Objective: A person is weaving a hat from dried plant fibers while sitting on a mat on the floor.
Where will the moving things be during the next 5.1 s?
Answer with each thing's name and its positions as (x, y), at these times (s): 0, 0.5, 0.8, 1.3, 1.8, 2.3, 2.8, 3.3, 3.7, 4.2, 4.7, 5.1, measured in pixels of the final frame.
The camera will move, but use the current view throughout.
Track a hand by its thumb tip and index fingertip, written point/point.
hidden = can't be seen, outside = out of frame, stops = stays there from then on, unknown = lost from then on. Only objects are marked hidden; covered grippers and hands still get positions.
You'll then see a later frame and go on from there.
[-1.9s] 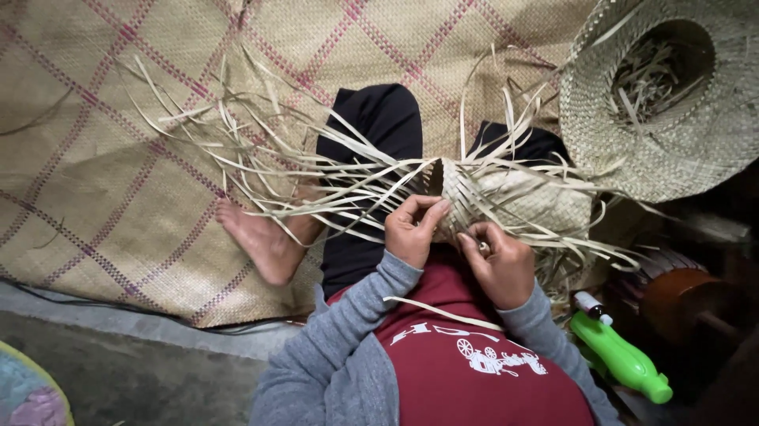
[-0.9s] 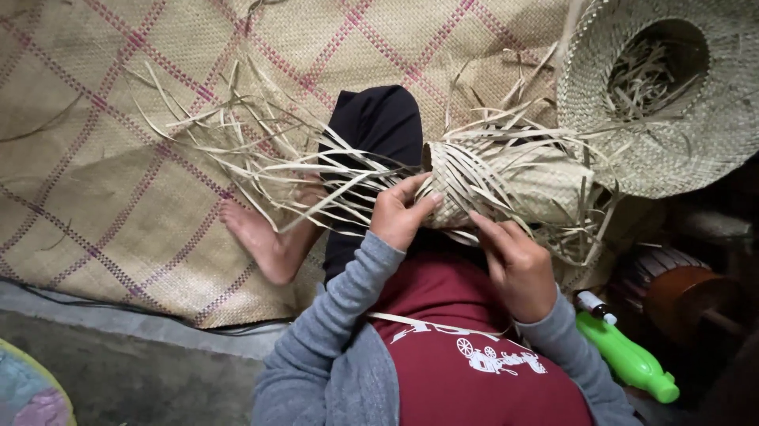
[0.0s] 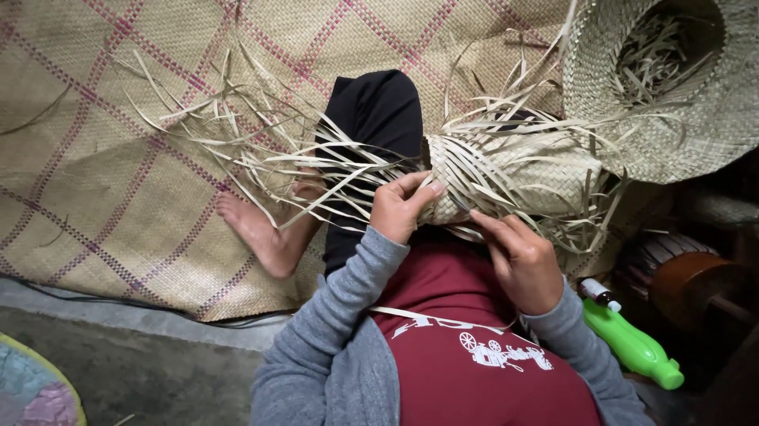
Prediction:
left hand: (439, 187)/(434, 172) (441, 184)/(434, 171) (449, 186)/(440, 171) (441, 188)/(442, 180) (444, 197)/(450, 191) (439, 194)/(449, 188) (440, 197)/(450, 191) (441, 198)/(449, 192) (440, 197)/(449, 192) (440, 196)/(449, 190) (437, 194)/(443, 191) (442, 190)/(449, 194)
right hand: (488, 234)/(468, 216) (487, 235)/(469, 215) (488, 234)/(470, 217) (484, 228)/(468, 211) (488, 233)/(471, 214) (483, 229)/(468, 213) (482, 225)/(475, 213) (486, 229)/(474, 211) (486, 229)/(472, 209) (484, 225)/(470, 207) (473, 217)/(472, 209) (473, 216)/(472, 209)

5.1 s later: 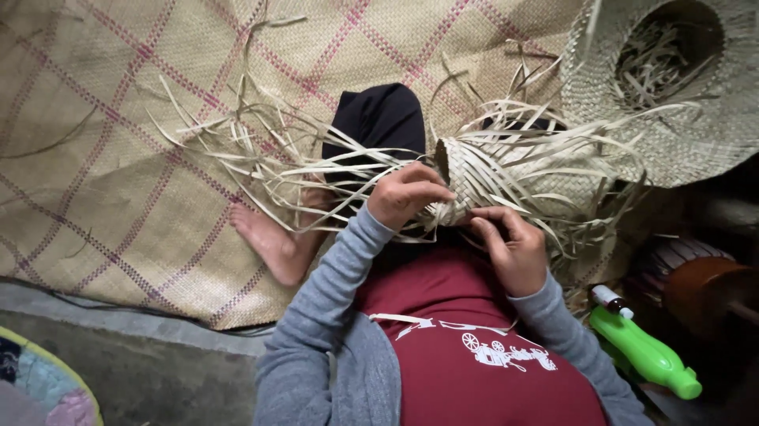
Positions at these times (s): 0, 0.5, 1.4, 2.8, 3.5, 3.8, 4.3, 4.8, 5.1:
partly woven straw piece with loose fiber strands: (508, 178) (521, 178) (521, 195) (515, 168) (512, 170) (511, 172) (509, 177) stops
left hand: (443, 195)/(450, 198) (423, 163)/(434, 169) outside (458, 218)/(455, 217) (441, 196)/(442, 188) (440, 195)/(440, 189) (440, 197)/(440, 191) stops

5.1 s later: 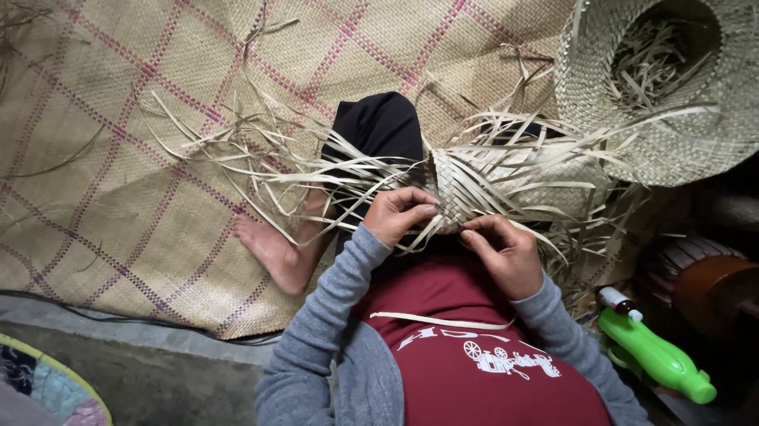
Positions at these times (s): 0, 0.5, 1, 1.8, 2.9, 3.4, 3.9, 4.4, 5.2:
left hand: (436, 210)/(436, 203) (434, 208)/(426, 198) (442, 212)/(436, 184) (440, 234)/(440, 214) (457, 219)/(445, 207) (446, 212)/(441, 207) (445, 209)/(439, 208) (443, 205)/(437, 203) (444, 220)/(443, 220)
right hand: (464, 235)/(463, 227) (464, 237)/(463, 229) (468, 232)/(468, 223) (471, 229)/(471, 221) (461, 234)/(462, 225) (454, 236)/(452, 220) (458, 242)/(453, 220) (488, 266)/(466, 230) (569, 337)/(573, 313)

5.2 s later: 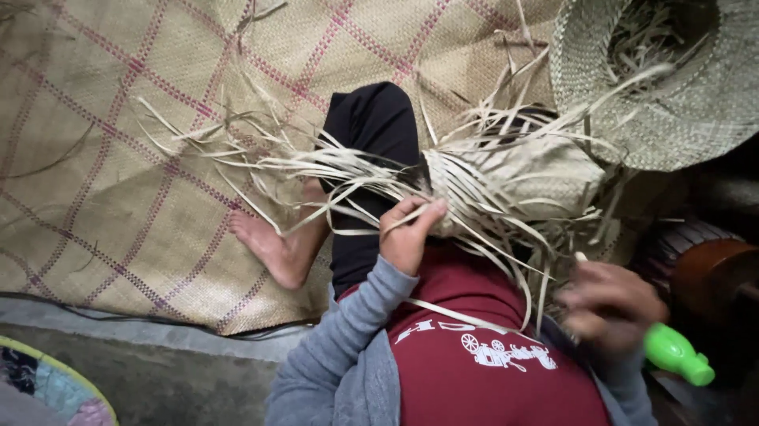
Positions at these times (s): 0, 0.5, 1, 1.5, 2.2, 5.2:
partly woven straw piece with loose fiber strands: (498, 182) (509, 178) (524, 179) (529, 173) (524, 169) hidden
left hand: (439, 210)/(439, 210) (443, 209)/(438, 199) (454, 221)/(462, 212) (461, 219)/(467, 201) (398, 181)/(395, 175) unknown
right hand: (566, 324)/(570, 300) (473, 218)/(478, 217) (473, 218)/(477, 215) (470, 216)/(470, 210) (477, 202)/(481, 205) unknown

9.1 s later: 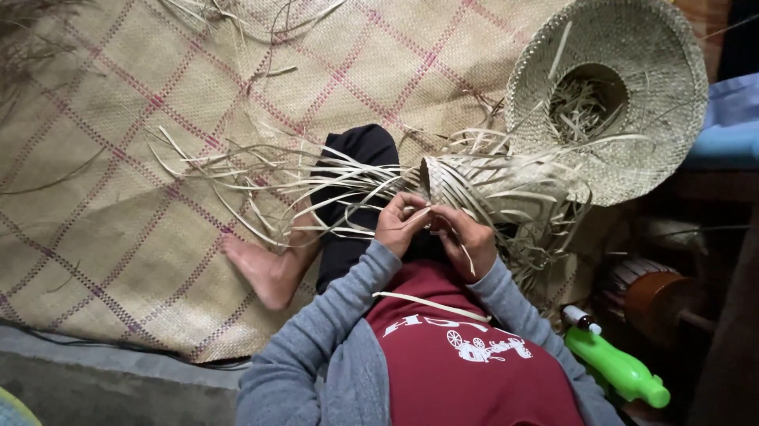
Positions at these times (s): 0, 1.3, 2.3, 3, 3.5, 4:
left hand: (431, 212)/(423, 202) (432, 208)/(427, 200) (426, 202)/(416, 186) (426, 200)/(415, 183) (414, 204)/(386, 185) (421, 207)/(427, 200)
right hand: (440, 227)/(429, 210) (446, 223)/(455, 224) (453, 228)/(459, 234) (502, 259)/(511, 264) (579, 220)/(577, 210) (438, 198)/(441, 197)

